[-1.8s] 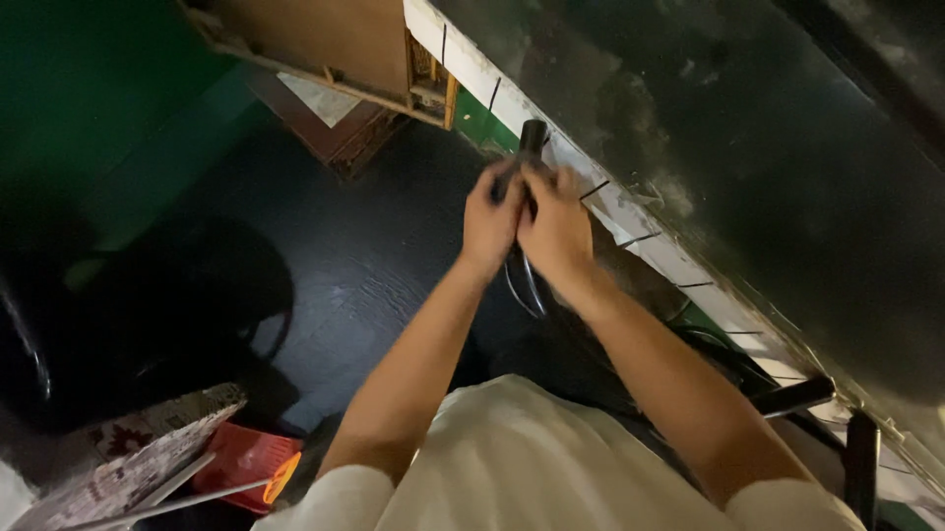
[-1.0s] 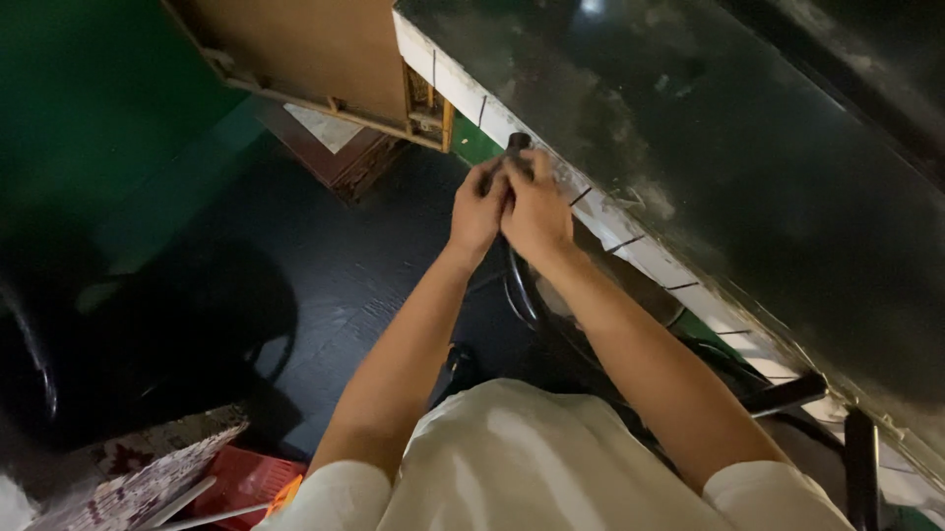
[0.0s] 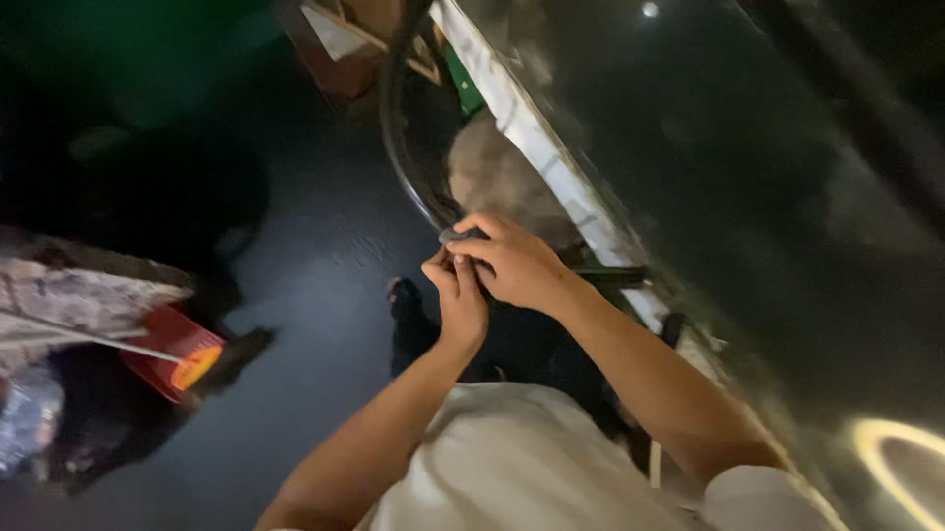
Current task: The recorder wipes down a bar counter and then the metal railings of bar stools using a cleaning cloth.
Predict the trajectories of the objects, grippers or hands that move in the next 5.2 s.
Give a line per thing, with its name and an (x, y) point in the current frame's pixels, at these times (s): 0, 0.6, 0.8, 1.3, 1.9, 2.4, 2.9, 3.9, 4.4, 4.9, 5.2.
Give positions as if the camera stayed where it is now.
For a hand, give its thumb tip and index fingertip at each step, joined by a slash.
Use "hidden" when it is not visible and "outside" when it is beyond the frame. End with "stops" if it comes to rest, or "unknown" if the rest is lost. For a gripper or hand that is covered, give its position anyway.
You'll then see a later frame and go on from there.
dark grey cleaning cloth: (464, 240) (602, 238) (587, 237) (423, 210) (460, 67) (456, 94) (413, 203) (535, 261) (419, 202) (424, 90) (425, 47)
left hand: (461, 259)/(457, 251) (617, 250)/(605, 255) (585, 253)/(574, 259) (417, 215)/(411, 211) (451, 63)/(456, 61) (449, 87)/(449, 87) (403, 212)/(407, 206) (522, 263)/(530, 269) (412, 205)/(423, 198) (413, 89)/(420, 85) (420, 49)/(431, 57)
right hand: (474, 268)/(454, 253) (634, 261)/(608, 250) (598, 257)/(582, 240) (427, 234)/(424, 218) (456, 96)/(460, 64) (452, 110)/(458, 74) (413, 222)/(395, 196) (544, 272)/(525, 256) (425, 218)/(417, 204) (416, 113)/(427, 98) (407, 69)/(420, 43)

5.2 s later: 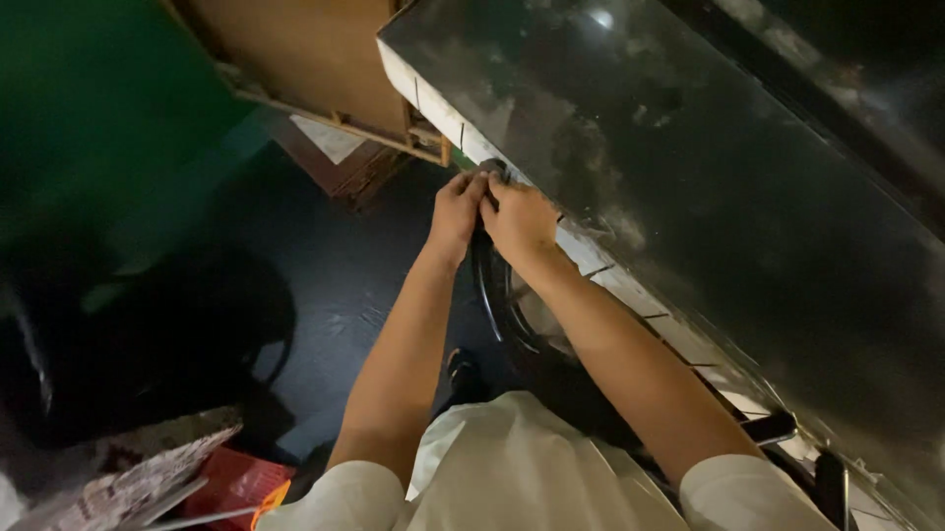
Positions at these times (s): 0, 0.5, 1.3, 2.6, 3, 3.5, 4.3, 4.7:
dark grey cleaning cloth: (492, 174) (467, 229) (738, 414) (766, 420) (622, 393) (701, 415) outside outside
left hand: (484, 176)/(493, 177) (466, 241)/(459, 231) (699, 415)/(686, 378) (748, 434)/(736, 425) (629, 408)/(606, 389) (773, 453)/(766, 429) outside outside
right hand: (482, 204)/(489, 173) (474, 270)/(473, 231) (754, 466)/(752, 410) (790, 462)/(787, 427) (658, 428)/(642, 396) (794, 462)/(777, 435) outside outside

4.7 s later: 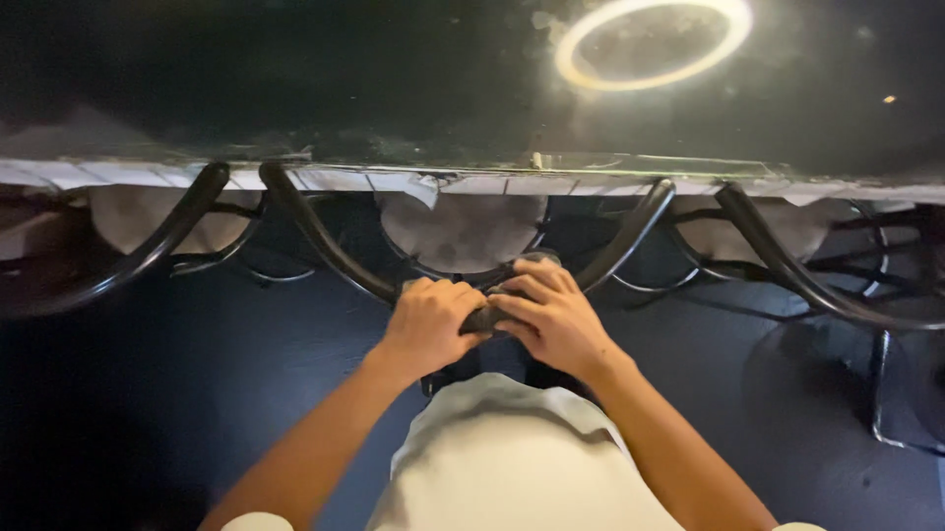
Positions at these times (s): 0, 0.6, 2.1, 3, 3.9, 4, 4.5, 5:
dark grey cleaning cloth: (487, 307) (616, 213) (396, 250) (637, 237) (482, 294) (444, 270) (454, 294) (531, 322)
left hand: (487, 338)/(482, 305) (608, 236)/(596, 213) (399, 274)/(409, 233) (632, 268)/(610, 245) (466, 319)/(480, 273) (415, 280)/(444, 246) (429, 303)/(449, 267) (510, 344)/(509, 309)
right hand: (503, 327)/(493, 300) (623, 216)/(613, 195) (402, 279)/(408, 243) (643, 247)/(631, 225) (503, 326)/(502, 283) (464, 306)/(467, 261) (467, 326)/(461, 283) (551, 348)/(526, 323)

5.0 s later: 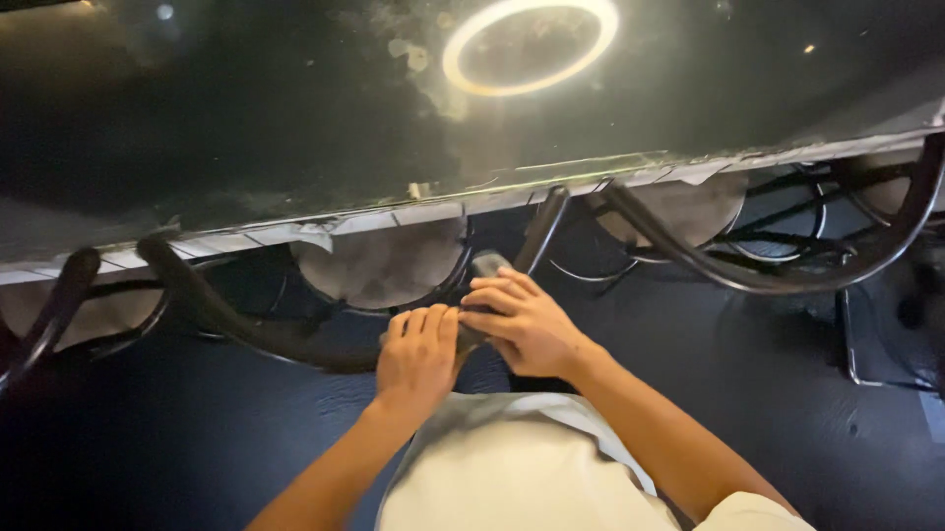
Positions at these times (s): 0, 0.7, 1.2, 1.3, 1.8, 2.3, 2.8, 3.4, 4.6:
dark grey cleaning cloth: (472, 317) (450, 253) (489, 241) (517, 234) (559, 229) (535, 230) (517, 208) (520, 223) (662, 234)
left hand: (458, 341)/(452, 307) (452, 279)/(429, 248) (476, 261)/(475, 213) (491, 258)/(500, 210) (519, 222)/(537, 193) (506, 231)/(512, 193) (484, 207)/(499, 183) (496, 231)/(520, 195) (649, 261)/(633, 246)
right hand: (494, 339)/(463, 319) (467, 266)/(439, 245) (513, 255)/(523, 220) (540, 253)/(550, 220) (597, 267)/(581, 229) (558, 270)/(572, 246) (550, 259)/(547, 226) (533, 259)/(531, 220) (678, 227)/(660, 219)

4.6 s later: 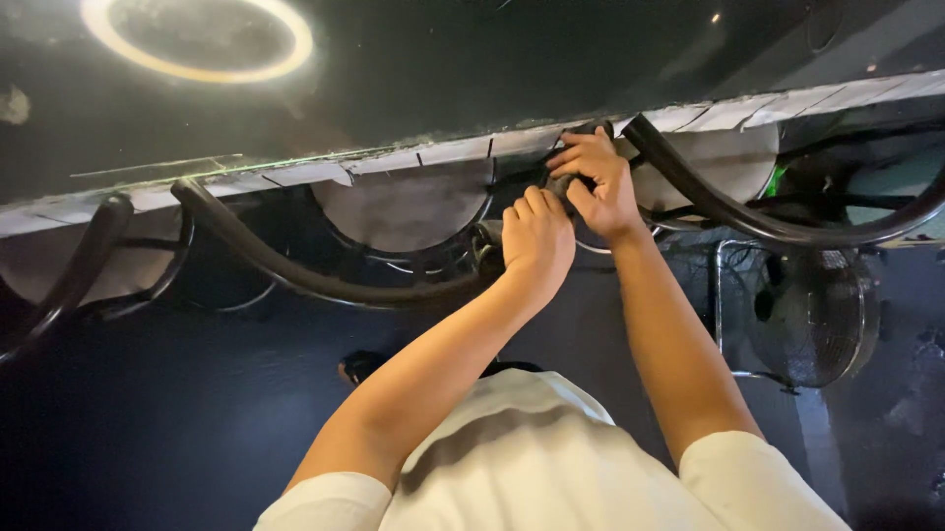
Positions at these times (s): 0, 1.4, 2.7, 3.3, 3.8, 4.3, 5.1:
dark grey cleaning cloth: (561, 192) (380, 188) (455, 179) (556, 219) (540, 234) (493, 235) (470, 168)
left hand: (552, 219)/(538, 205) (356, 198)/(376, 153) (465, 216)/(441, 197) (531, 234)/(532, 199) (498, 254)/(523, 218) (470, 255)/(474, 209) (438, 158)/(469, 131)
right hand: (572, 182)/(557, 176) (400, 229)/(401, 189) (463, 173)/(453, 165) (594, 206)/(581, 195) (572, 284)/(570, 243) (511, 273)/(513, 228) (479, 212)/(489, 154)

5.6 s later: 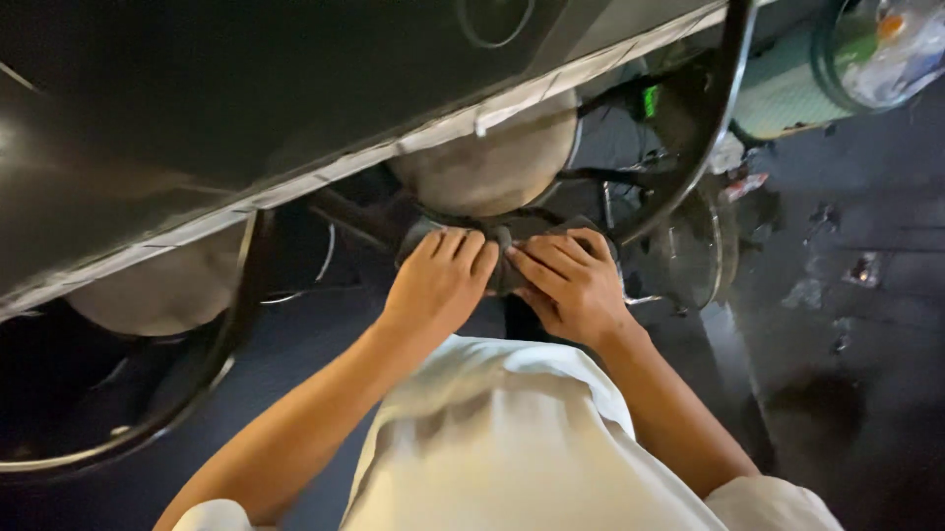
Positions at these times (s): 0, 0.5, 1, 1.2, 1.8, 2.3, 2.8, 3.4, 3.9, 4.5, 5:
dark grey cleaning cloth: (503, 254) (574, 205) (596, 118) (629, 151) (582, 276) (476, 248) (592, 312) (677, 236) (541, 350) outside outside
left hand: (480, 279)/(486, 244) (573, 250)/(549, 224) (614, 156)/(591, 148) (625, 197)/(613, 187) (551, 305)/(554, 264) (455, 255)/(465, 210) (564, 341)/(562, 306) (696, 279)/(663, 264) (531, 376)/(522, 363) outside outside
right hand: (521, 290)/(511, 251) (586, 196)/(568, 174) (610, 110)/(587, 94) (645, 150)/(618, 130) (614, 296)/(603, 257) (507, 279)/(501, 238) (625, 326)/(612, 297) (696, 230)/(682, 217) (580, 334)/(560, 331) outside outside

